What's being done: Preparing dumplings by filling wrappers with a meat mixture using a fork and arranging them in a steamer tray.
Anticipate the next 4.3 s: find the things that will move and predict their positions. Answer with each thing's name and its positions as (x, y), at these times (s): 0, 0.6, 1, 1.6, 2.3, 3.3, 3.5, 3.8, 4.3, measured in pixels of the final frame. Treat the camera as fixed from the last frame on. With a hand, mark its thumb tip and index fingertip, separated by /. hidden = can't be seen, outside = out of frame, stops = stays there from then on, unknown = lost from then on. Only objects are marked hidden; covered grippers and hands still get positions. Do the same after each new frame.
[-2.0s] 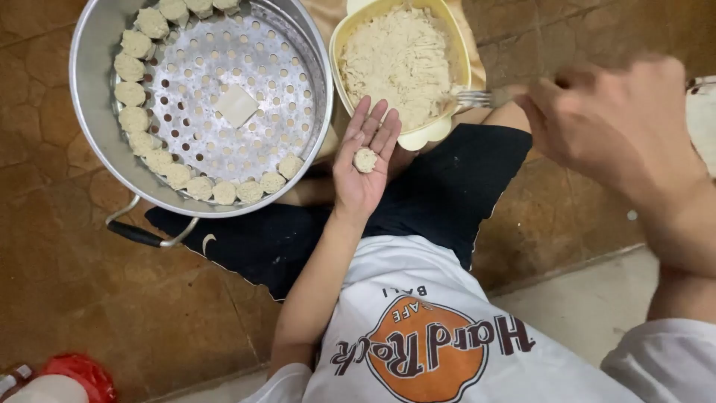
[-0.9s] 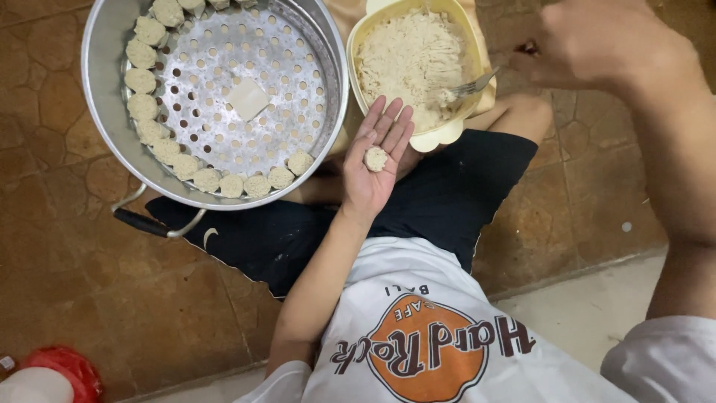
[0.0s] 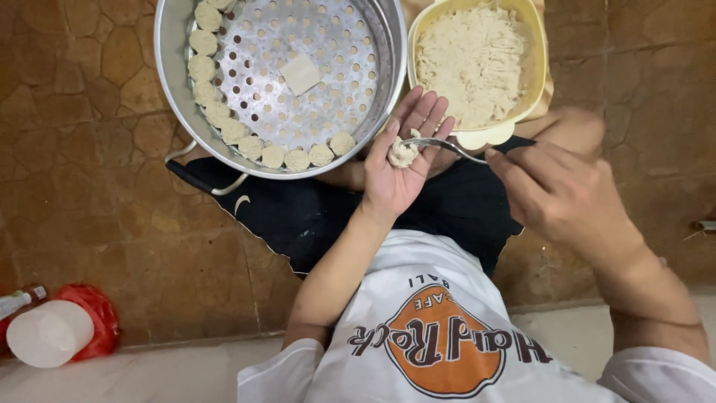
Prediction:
metal fork: (461, 152) (464, 162) (453, 167) (459, 177) (479, 179) (485, 182) (474, 186) (480, 180) (463, 181)
round filled dumpling: (401, 154) (392, 155) (392, 159) (388, 163) (393, 165) stops
left hand: (396, 123)/(419, 91) (392, 130)/(399, 90) (383, 125)/(400, 96) (391, 141)/(387, 96) (396, 142)/(390, 99) (397, 146)/(393, 109) (396, 147)/(392, 110) (394, 140)/(393, 109) (378, 125)/(399, 104)
right hand: (516, 168)/(494, 147) (502, 175)/(489, 167) (489, 180)/(473, 169) (492, 185)/(478, 179) (514, 189)/(484, 173) (528, 186)/(493, 177) (516, 208)/(478, 180) (523, 191)/(486, 174) (511, 197)/(470, 173)

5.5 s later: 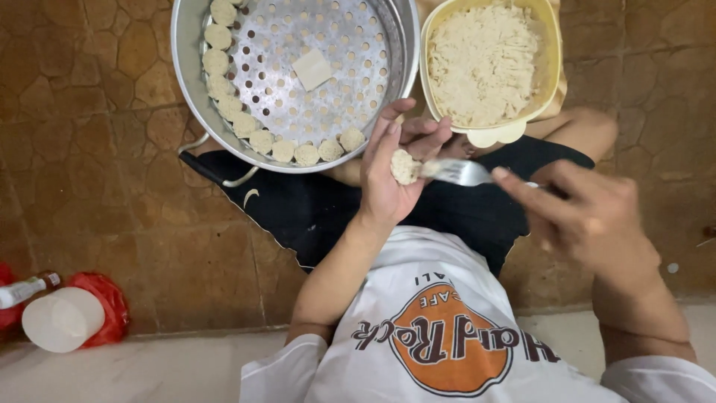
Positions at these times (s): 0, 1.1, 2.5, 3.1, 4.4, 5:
metal fork: (492, 178) (482, 179) (484, 185) (470, 180) (465, 182) (462, 179)
round filled dumpling: (404, 167) (407, 171) (402, 166) (401, 165) (387, 161) (394, 163)
left hand: (396, 126)/(410, 103) (407, 147)/(408, 110) (400, 142)/(398, 114) (402, 141)/(404, 117) (385, 133)/(378, 107) (394, 137)/(387, 111)
right hand: (539, 189)/(501, 173) (520, 196)/(486, 173) (526, 199)/(489, 180) (514, 203)/(472, 171) (502, 191)/(466, 172) (499, 192)/(462, 168)

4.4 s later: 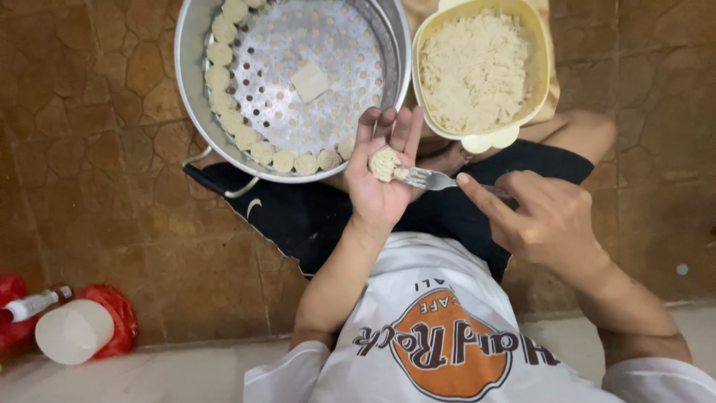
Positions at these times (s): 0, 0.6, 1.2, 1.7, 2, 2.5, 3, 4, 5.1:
metal fork: (461, 184) (458, 181) (457, 181) (462, 182) (474, 187) (474, 180) (461, 179) (472, 181) (474, 175)
left hand: (380, 138)/(373, 112) (390, 141)/(382, 116) (391, 147)/(383, 118) (388, 146)/(378, 121) (392, 147)/(391, 119) (391, 137)/(393, 115) (392, 139)/(393, 125) (393, 142)/(390, 121) (388, 143)/(389, 108)
right hand: (498, 192)/(461, 174) (496, 193)/(458, 170) (500, 194)/(462, 170) (501, 196)/(463, 170) (517, 198)/(477, 177) (511, 197)/(479, 172) (500, 193)/(466, 170) (510, 191)/(476, 172) (511, 181)/(477, 166)

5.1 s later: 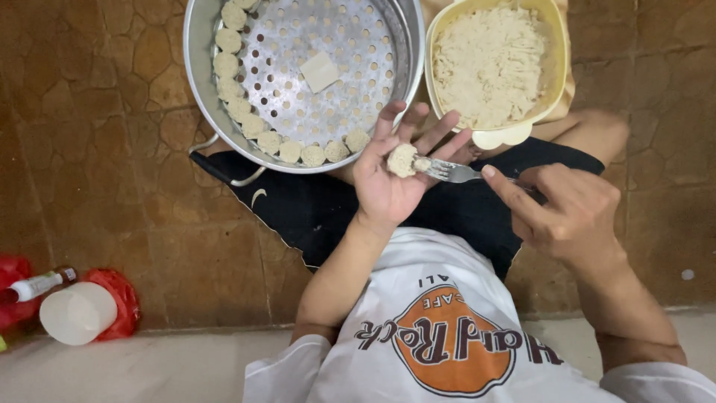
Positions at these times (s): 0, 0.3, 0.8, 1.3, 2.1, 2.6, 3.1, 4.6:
metal fork: (483, 176) (474, 182) (473, 179) (465, 181) (502, 175) (473, 181) stops
left hand: (397, 141)/(399, 105) (404, 142)/(401, 107) (404, 142)/(399, 118) (402, 137)/(399, 119) (404, 141)/(399, 108) (399, 135)/(395, 114) (404, 141)/(402, 120) (408, 151)/(407, 125)
right hand: (521, 183)/(487, 167) (515, 197)/(477, 173) (514, 197)/(476, 170) (506, 193)/(470, 172) (537, 183)/(506, 168) (514, 200)/(475, 172) (518, 192)/(478, 170) (515, 206)/(475, 177)

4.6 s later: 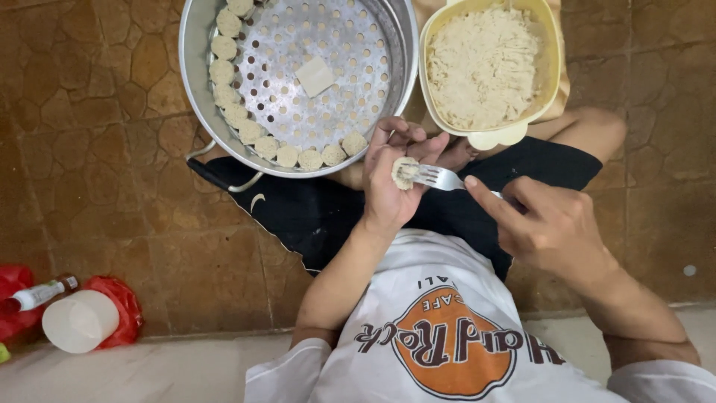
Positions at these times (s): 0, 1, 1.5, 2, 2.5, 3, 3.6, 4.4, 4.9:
metal fork: (468, 185) (472, 185) (461, 189) (473, 190) (468, 179) (456, 182) (518, 142) (589, 134) (599, 139)
round filled dumpling: (404, 172) (397, 165) (400, 171) (395, 170) (397, 164) (401, 167) (398, 163) (410, 158) (413, 159)
left hand: (404, 153)/(402, 127) (397, 140)/(392, 107) (397, 144)/(392, 123) (393, 144)/(388, 125) (399, 138)/(395, 110) (403, 142)/(397, 122) (401, 141)/(397, 115) (409, 138)/(420, 119) (414, 138)/(424, 117)
right hand: (511, 206)/(470, 178) (508, 199)/(474, 176) (497, 206)/(462, 183) (510, 207)/(475, 181) (501, 190)/(470, 171) (488, 193)/(454, 178) (551, 156)/(539, 139) (609, 150)/(599, 130) (630, 149)/(618, 137)

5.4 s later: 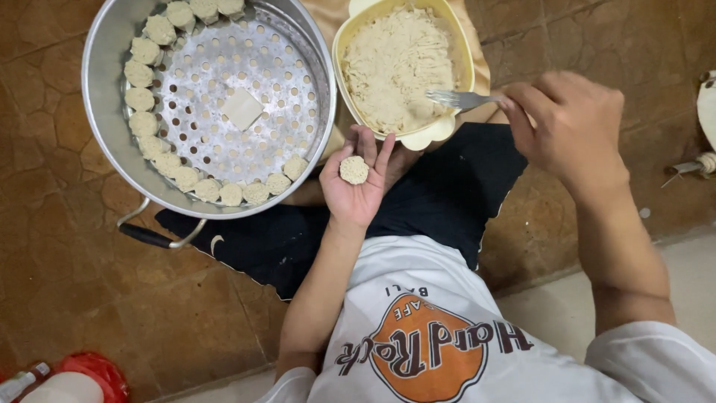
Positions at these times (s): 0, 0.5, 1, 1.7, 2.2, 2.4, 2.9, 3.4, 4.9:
metal fork: (492, 100) (450, 89) (440, 86) (440, 62) (427, 74) (427, 77) (442, 81) (443, 127) (372, 185)
round filled dumpling: (354, 170) (357, 168) (356, 169) (354, 169) (357, 167) (356, 167) (354, 165) (351, 165) (323, 188)
left hand: (349, 149)/(355, 129) (347, 143)/(362, 125) (346, 142)/(364, 122) (345, 143)/(364, 123) (349, 141)/(367, 122) (347, 140)/(367, 120) (345, 140)/(366, 122) (344, 143)/(351, 116) (305, 154)/(296, 130)
right hand: (507, 88)/(511, 87) (454, 77)/(473, 87) (451, 75)/(462, 73) (460, 48)/(464, 53) (434, 60)/(456, 65) (434, 65)/(454, 67) (456, 76)/(467, 78) (461, 127)/(457, 126) (409, 184)/(380, 180)

